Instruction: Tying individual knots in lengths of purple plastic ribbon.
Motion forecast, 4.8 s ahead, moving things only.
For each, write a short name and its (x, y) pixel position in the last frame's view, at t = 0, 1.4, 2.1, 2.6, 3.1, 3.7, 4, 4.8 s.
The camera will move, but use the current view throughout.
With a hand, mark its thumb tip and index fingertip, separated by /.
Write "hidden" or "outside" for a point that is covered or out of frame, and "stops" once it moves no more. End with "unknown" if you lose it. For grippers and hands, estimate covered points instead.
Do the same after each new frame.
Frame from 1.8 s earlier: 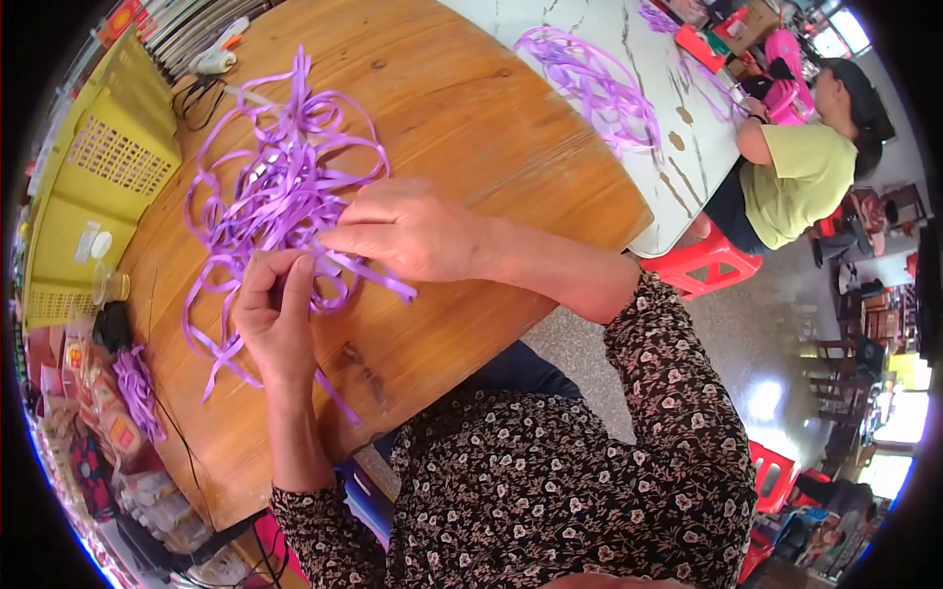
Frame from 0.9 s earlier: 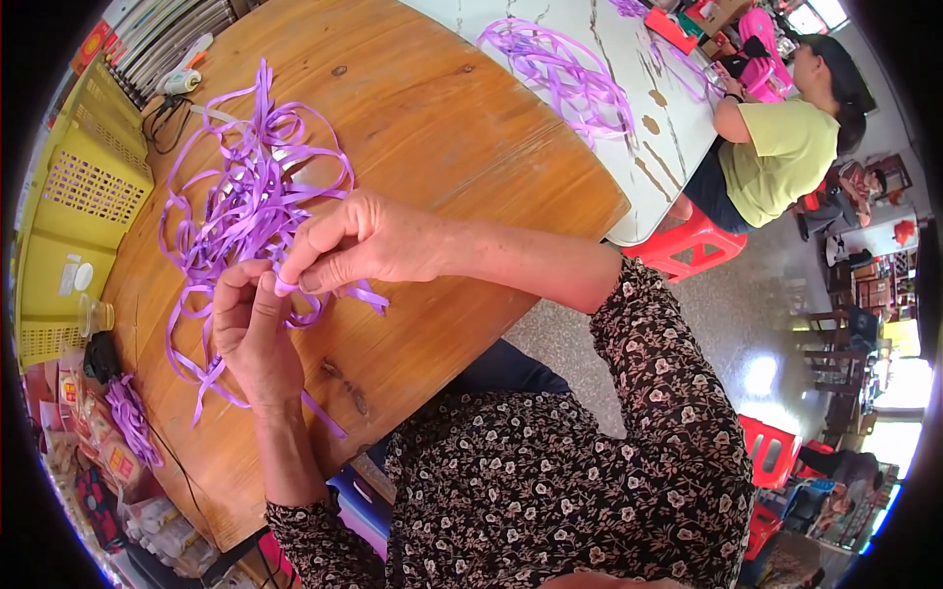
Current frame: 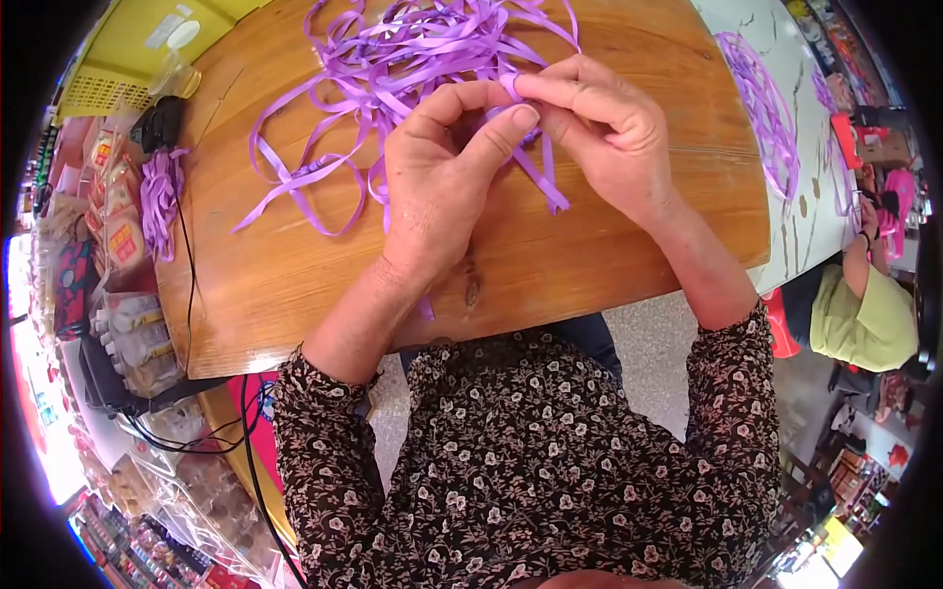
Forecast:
purple ribbon with beads: (511, 88) (523, 118) (541, 120) (533, 112) (531, 110) (539, 121) (533, 122) (527, 125)
left hand: (521, 107)/(518, 93) (523, 121)/(517, 117) (520, 123)/(528, 113) (514, 110)/(520, 105) (527, 119)/(533, 109) (527, 132)/(529, 116) (527, 128)/(533, 121) (507, 122)/(510, 119)
right hand: (536, 112)/(515, 83) (556, 123)/(556, 88) (564, 117)/(552, 104) (560, 117)/(555, 91) (551, 122)/(541, 99) (570, 113)/(561, 85) (549, 130)/(541, 108) (567, 132)/(553, 78)

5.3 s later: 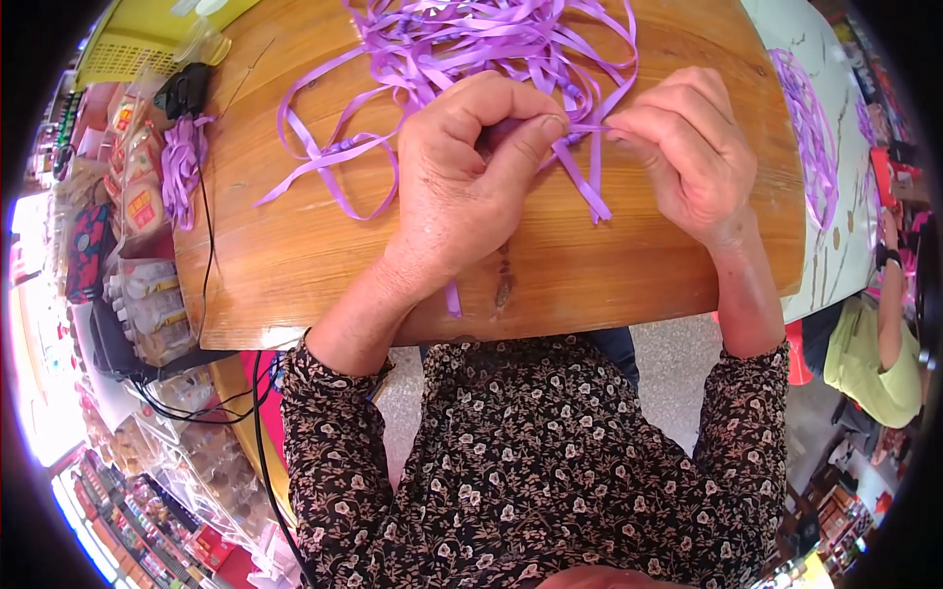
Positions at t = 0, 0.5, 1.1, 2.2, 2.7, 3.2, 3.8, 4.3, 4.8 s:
purple ribbon with beads: (581, 130) (653, 99) (493, 50) (440, 177) (632, 94) (599, 90) (624, 109) (614, 91) (621, 103)
left hand: (557, 121)/(556, 124) (596, 87)/(623, 88) (149, 108)/(162, 78) (625, 100)/(624, 70) (603, 99)/(601, 100) (568, 84)/(565, 78) (607, 104)/(608, 97) (610, 111)/(607, 102) (615, 116)/(612, 109)
right hand: (620, 138)/(626, 120) (552, 186)/(540, 101) (732, 83)/(713, 60) (649, 117)/(643, 97) (675, 101)/(675, 76) (653, 112)/(645, 98) (656, 136)/(622, 108) (631, 124)/(615, 82) (630, 129)/(621, 83)

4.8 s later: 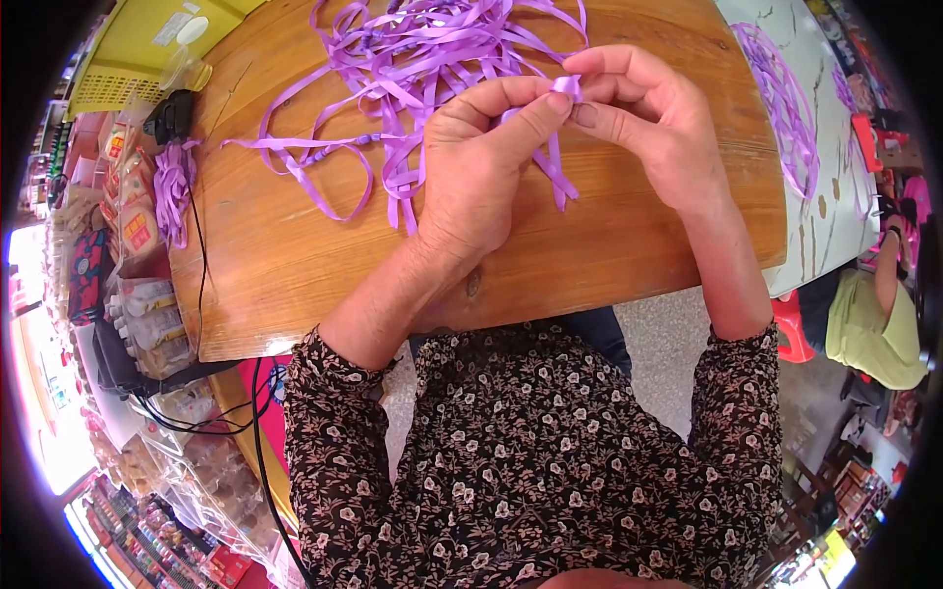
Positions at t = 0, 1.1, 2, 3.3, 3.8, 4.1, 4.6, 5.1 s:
purple ribbon with beads: (566, 88) (563, 106) (524, 109) (577, 99) (586, 95) (578, 100) (561, 106) (553, 98)
left hand: (559, 101)/(558, 96) (559, 117)/(553, 116) (574, 106)/(571, 100) (571, 113)/(575, 102) (560, 104)/(565, 98) (558, 106)/(563, 102) (547, 103)/(546, 97) (530, 93)/(530, 87)
right hand: (579, 113)/(566, 70) (591, 112)/(580, 74) (604, 95)/(580, 101) (600, 104)/(589, 92) (617, 92)/(601, 55) (584, 116)/(591, 61) (601, 113)/(594, 96) (592, 105)/(591, 83)

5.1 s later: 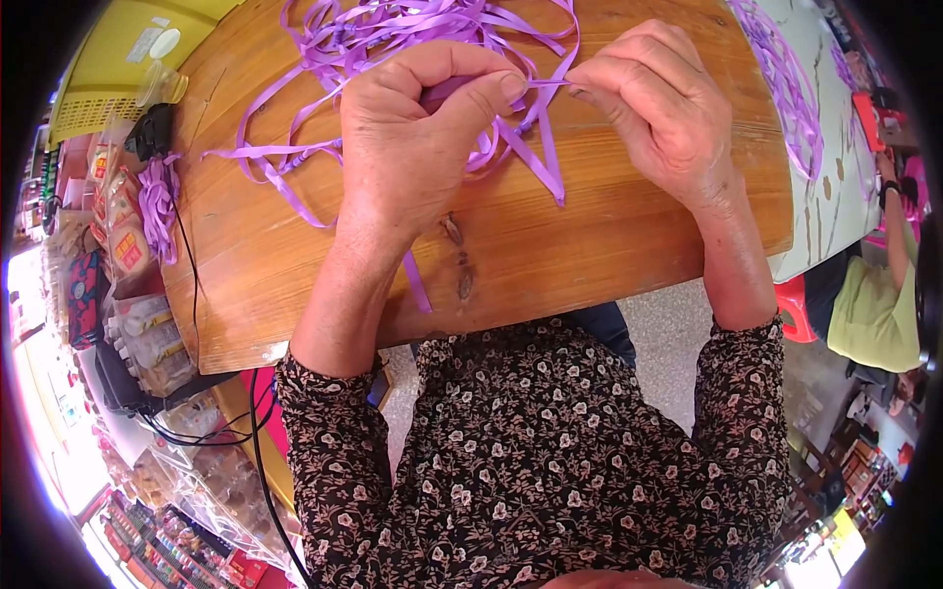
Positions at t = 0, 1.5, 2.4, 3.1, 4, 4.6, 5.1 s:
purple ribbon with beads: (539, 84) (537, 73) (546, 83) (570, 89) (541, 82) (554, 93) (545, 78)
left hand: (513, 80)/(513, 74) (508, 73)/(508, 70) (518, 80)/(517, 76) (557, 93)/(556, 75) (522, 83)/(521, 85) (529, 86)/(527, 69) (539, 85)/(534, 77)
right hand: (584, 90)/(581, 66) (617, 71)/(608, 58) (639, 69)/(639, 47) (577, 96)/(557, 52) (583, 94)/(568, 53) (596, 107)/(582, 94) (576, 105)/(545, 74)

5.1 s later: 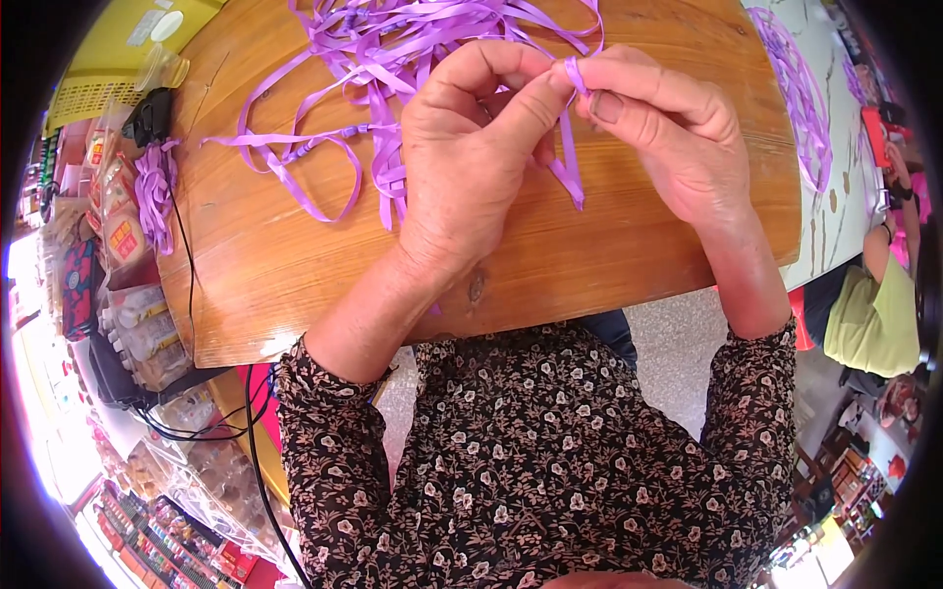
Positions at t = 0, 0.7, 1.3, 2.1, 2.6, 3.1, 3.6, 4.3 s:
purple ribbon with beads: (575, 77) (575, 68) (580, 99) (582, 89) (593, 90) (584, 82) (602, 99) (604, 91)
left hand: (569, 83)/(563, 74) (572, 86)/(572, 85) (574, 100)/(571, 101) (578, 97)/(568, 84) (578, 97)/(581, 81) (574, 96)/(574, 80) (589, 112)/(593, 95) (591, 103)/(587, 92)
right hand: (606, 108)/(576, 73) (602, 102)/(597, 58) (621, 112)/(598, 72) (621, 108)/(617, 92) (610, 85)/(594, 83) (631, 108)/(624, 79) (632, 101)/(652, 99) (671, 140)/(688, 120)

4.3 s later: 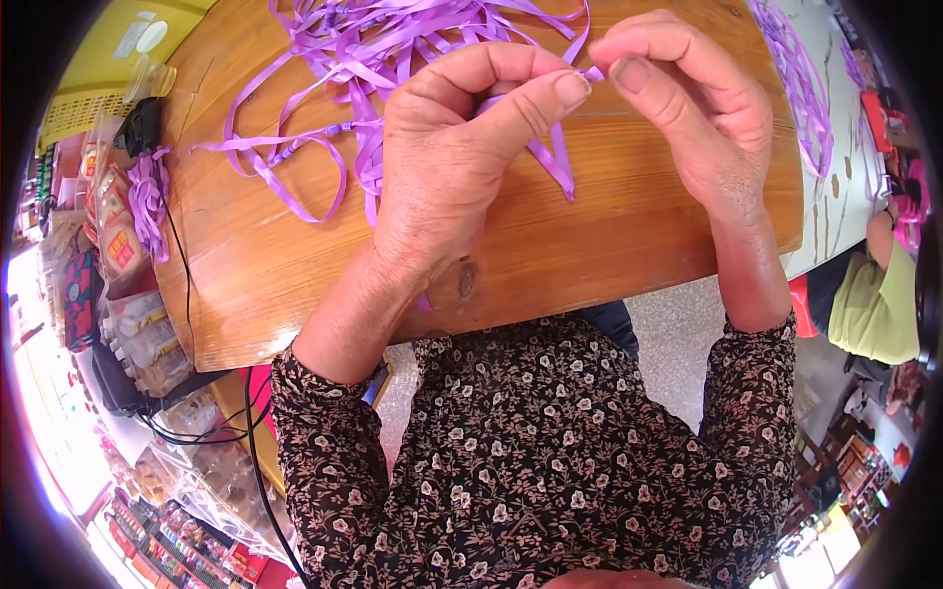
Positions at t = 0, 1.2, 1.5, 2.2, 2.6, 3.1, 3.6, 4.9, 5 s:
purple ribbon with beads: (589, 75) (565, 75) (568, 82) (583, 37) (471, 20) (282, 165) (445, 58) (413, 82) (459, 116)
left hand: (577, 88)/(574, 77) (537, 58)/(543, 65) (545, 66)/(551, 73) (517, 75)/(513, 54) (360, 85)/(352, 62) (473, 118)/(500, 119) (315, 149)/(317, 134) (161, 174)/(167, 148) (199, 141)/(207, 115)
right hand: (663, 124)/(681, 102) (617, 92)/(612, 43) (613, 98)/(606, 38) (830, 43)/(831, 31) unknown

